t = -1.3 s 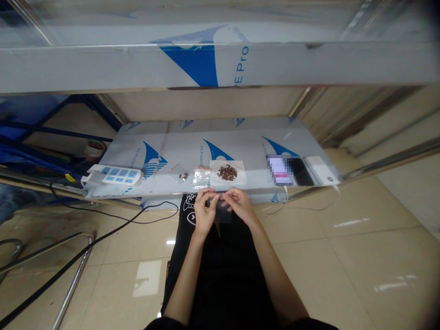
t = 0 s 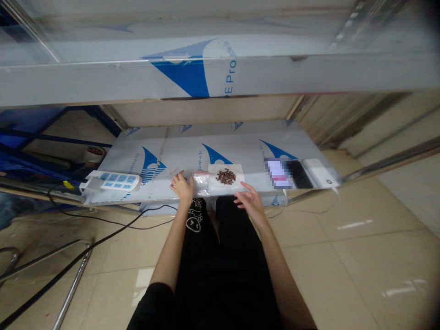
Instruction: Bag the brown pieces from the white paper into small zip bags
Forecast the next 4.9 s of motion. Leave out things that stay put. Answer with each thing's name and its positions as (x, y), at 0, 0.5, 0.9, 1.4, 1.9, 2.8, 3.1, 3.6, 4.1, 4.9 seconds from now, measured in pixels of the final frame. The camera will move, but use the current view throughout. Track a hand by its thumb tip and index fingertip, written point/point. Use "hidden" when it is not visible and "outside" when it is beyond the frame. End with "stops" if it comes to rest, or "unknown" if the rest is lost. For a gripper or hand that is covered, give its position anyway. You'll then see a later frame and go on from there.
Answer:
small clear zip bag: (177, 177) (178, 177) (178, 178) (228, 214) (224, 208) (227, 197) (228, 200) (227, 198) (229, 202) (231, 201)
left hand: (192, 177)/(183, 172) (184, 179)/(171, 176) (183, 179)/(177, 180) (227, 205)/(226, 204) (216, 196)/(209, 191) (233, 193)/(230, 204) (231, 193)/(230, 205) (226, 194)/(229, 202) (229, 199)/(231, 205) (225, 203)/(225, 209)
right hand: (237, 192)/(240, 183) (238, 191)/(241, 182) (237, 193)/(238, 184) (230, 196)/(226, 197) (231, 204)/(226, 203) (232, 200)/(228, 196) stops

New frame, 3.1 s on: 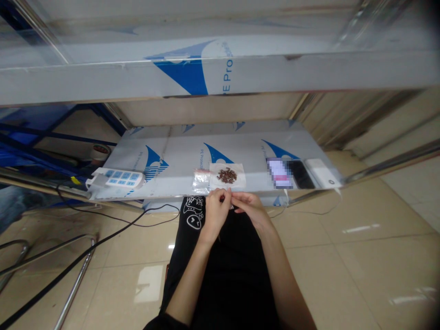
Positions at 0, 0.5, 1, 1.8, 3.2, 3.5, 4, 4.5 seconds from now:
small clear zip bag: (226, 195) (225, 194) (227, 199) (227, 199) (239, 176) (237, 175) stops
left hand: (230, 190)/(229, 203) (226, 191)/(229, 200) (229, 197)/(231, 203) (225, 201)/(225, 207) (228, 195)/(228, 181) (230, 199)/(231, 188) (228, 199)/(231, 189) (227, 200)/(231, 192)
right hand: (231, 198)/(229, 194) (230, 197)/(228, 194) (229, 197)/(228, 196) (232, 199)/(227, 195) (247, 174)/(246, 175) (247, 171)/(247, 172) (243, 172)/(246, 169) (242, 171)/(244, 169)

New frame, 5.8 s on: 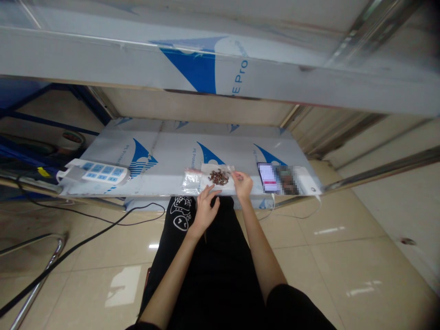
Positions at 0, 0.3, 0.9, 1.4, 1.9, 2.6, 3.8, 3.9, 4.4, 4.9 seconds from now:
small clear zip bag: (226, 173) (228, 174) (225, 175) (226, 175) (234, 176) (224, 178) (213, 211) (215, 213) (214, 213) (215, 209)
left hand: (217, 199)/(221, 191) (213, 199)/(219, 194) (204, 198)/(210, 194) (204, 198)/(210, 194) (204, 198)/(209, 195) (202, 198)/(208, 195) (208, 199)/(212, 204) (208, 199)/(213, 205) (208, 198)/(214, 200) (214, 202)/(217, 202)
right hand: (234, 173)/(233, 173) (236, 174)/(234, 171) (230, 176)/(229, 177) (231, 177)/(231, 174) (236, 177)/(236, 175) (228, 179)/(229, 178) (223, 197)/(221, 195) (224, 198)/(221, 197) (223, 199)/(221, 199) (218, 202)/(218, 202)

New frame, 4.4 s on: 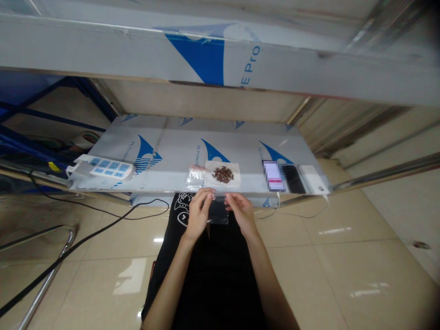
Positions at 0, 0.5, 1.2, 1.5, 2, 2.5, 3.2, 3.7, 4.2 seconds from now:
small clear zip bag: (219, 210) (219, 206) (221, 209) (221, 211) (218, 196) (216, 204) (220, 210) stops
left hand: (212, 195)/(218, 197) (218, 199)/(221, 199) (217, 199)/(217, 198) (215, 200)/(214, 205) (214, 197)/(214, 194) (215, 196)/(211, 187) (213, 196)/(213, 195) (215, 197)/(215, 197) (218, 200)/(219, 200)
right hand: (228, 196)/(225, 196) (222, 199)/(222, 199) (226, 199)/(225, 199) (229, 199)/(223, 199) (222, 200)/(228, 187) (228, 195)/(220, 193) (225, 198)/(224, 199) (223, 197)/(223, 198) (220, 200)/(220, 201)

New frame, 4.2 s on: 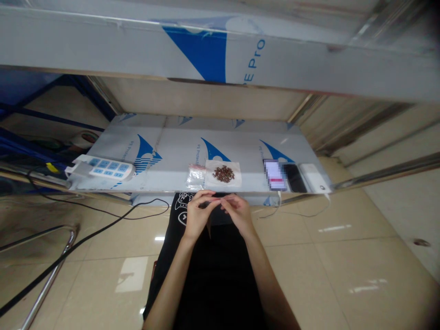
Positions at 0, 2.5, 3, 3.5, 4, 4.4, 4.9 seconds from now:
small clear zip bag: (220, 210) (215, 206) stops
left hand: (219, 201)/(219, 200) (212, 198)/(210, 201) stops
right hand: (221, 200)/(221, 201) (289, 180)/(302, 177) (286, 175)/(302, 175) (285, 175)/(301, 175) (295, 187)/(303, 181) stops

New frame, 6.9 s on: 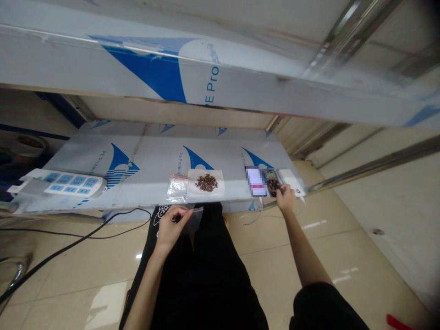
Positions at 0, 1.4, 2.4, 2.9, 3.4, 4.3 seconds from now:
small clear zip bag: (194, 219) (193, 219) (192, 220) (193, 221) (193, 221) (184, 222)
black smartphone: (272, 182) (272, 182) (272, 179) (287, 186) (267, 193) (268, 193)
left hand: (191, 212)/(188, 216) (191, 212)/(188, 217) (189, 212)/(187, 216) (191, 212)/(189, 217) (191, 212)/(189, 217) (182, 211)/(181, 211)
right hand: (277, 190)/(279, 188) (283, 200)/(282, 202) (267, 187)/(276, 186) (291, 190)/(281, 188) (273, 194)/(265, 192) (269, 194)/(266, 191)

